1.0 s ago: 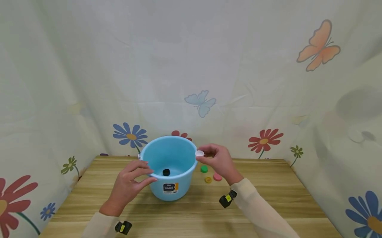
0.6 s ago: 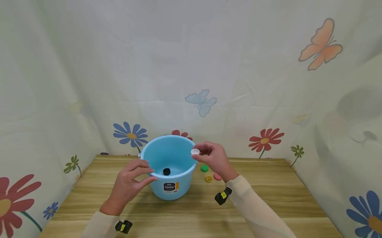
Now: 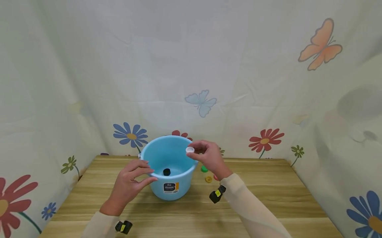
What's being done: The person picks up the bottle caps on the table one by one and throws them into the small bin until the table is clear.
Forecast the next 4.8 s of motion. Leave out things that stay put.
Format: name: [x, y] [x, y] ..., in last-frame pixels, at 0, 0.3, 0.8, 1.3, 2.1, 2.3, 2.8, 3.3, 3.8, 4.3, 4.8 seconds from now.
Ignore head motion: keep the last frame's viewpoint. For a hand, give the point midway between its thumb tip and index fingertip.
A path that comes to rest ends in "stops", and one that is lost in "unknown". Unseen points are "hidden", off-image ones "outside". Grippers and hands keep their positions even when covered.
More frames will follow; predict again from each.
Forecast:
white bottle cap: [190, 150] [189, 150] [187, 150] [186, 150] [172, 170] stops
right hand: [185, 149] [184, 149] [183, 149] [182, 149] [185, 145] [187, 145] [193, 147] [199, 152] [205, 156] [209, 160] [213, 163]

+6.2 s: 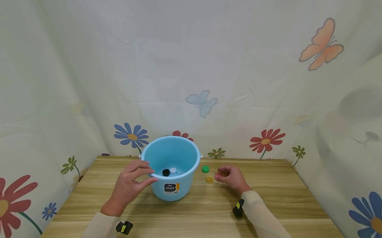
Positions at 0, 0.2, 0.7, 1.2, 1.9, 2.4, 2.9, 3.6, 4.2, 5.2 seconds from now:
pink bottle cap: [218, 176] [219, 176] [219, 177] [219, 177] [219, 177] [220, 177] [220, 178] [219, 177] [220, 172] [217, 160]
right hand: [213, 172] [213, 173] [213, 174] [213, 175] [213, 175] [213, 175] [213, 175] [213, 174] [214, 169] [211, 158]

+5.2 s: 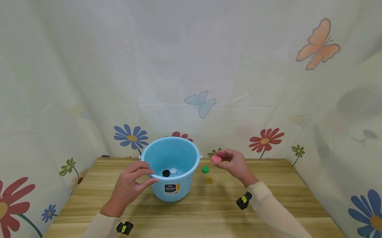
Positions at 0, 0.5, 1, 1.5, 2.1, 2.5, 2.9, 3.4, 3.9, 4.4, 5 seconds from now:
pink bottle cap: [216, 159] [213, 153] [205, 153] [199, 151] [193, 151] [189, 153] [187, 152] [186, 152] [185, 151] hidden hidden
right hand: [210, 158] [208, 151] [200, 151] [194, 150] [188, 150] [184, 151] [183, 151] [181, 151] [181, 150] [183, 146] [189, 145]

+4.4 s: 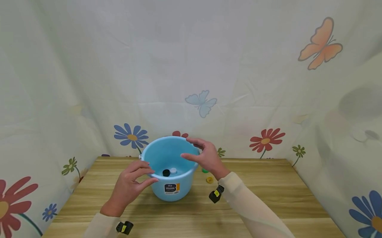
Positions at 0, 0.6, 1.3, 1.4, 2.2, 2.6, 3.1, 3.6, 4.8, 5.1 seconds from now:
right hand: [182, 146] [187, 145] [196, 147] [196, 148] [202, 156] [203, 161] [204, 165] [204, 171] [205, 176] [205, 177]

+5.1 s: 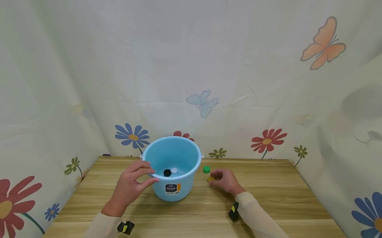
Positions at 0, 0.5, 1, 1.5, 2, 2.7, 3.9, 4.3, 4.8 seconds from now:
yellow bottle cap: [210, 179] [210, 179] [210, 179] [210, 179] [210, 179] [211, 179] [212, 177] [212, 172] [214, 166]
right hand: [206, 177] [206, 177] [206, 178] [206, 177] [206, 178] [206, 177] [207, 175] [207, 170] [209, 165]

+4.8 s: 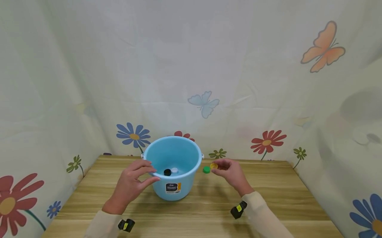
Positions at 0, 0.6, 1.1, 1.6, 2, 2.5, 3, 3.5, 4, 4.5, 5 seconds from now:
yellow bottle cap: [214, 166] [211, 159] [206, 155] [199, 151] [194, 150] [189, 150] [186, 149] [184, 156] hidden hidden hidden
right hand: [209, 165] [206, 158] [201, 154] [194, 151] [190, 149] [185, 149] [183, 148] [183, 146] [184, 144] [190, 144] [199, 145]

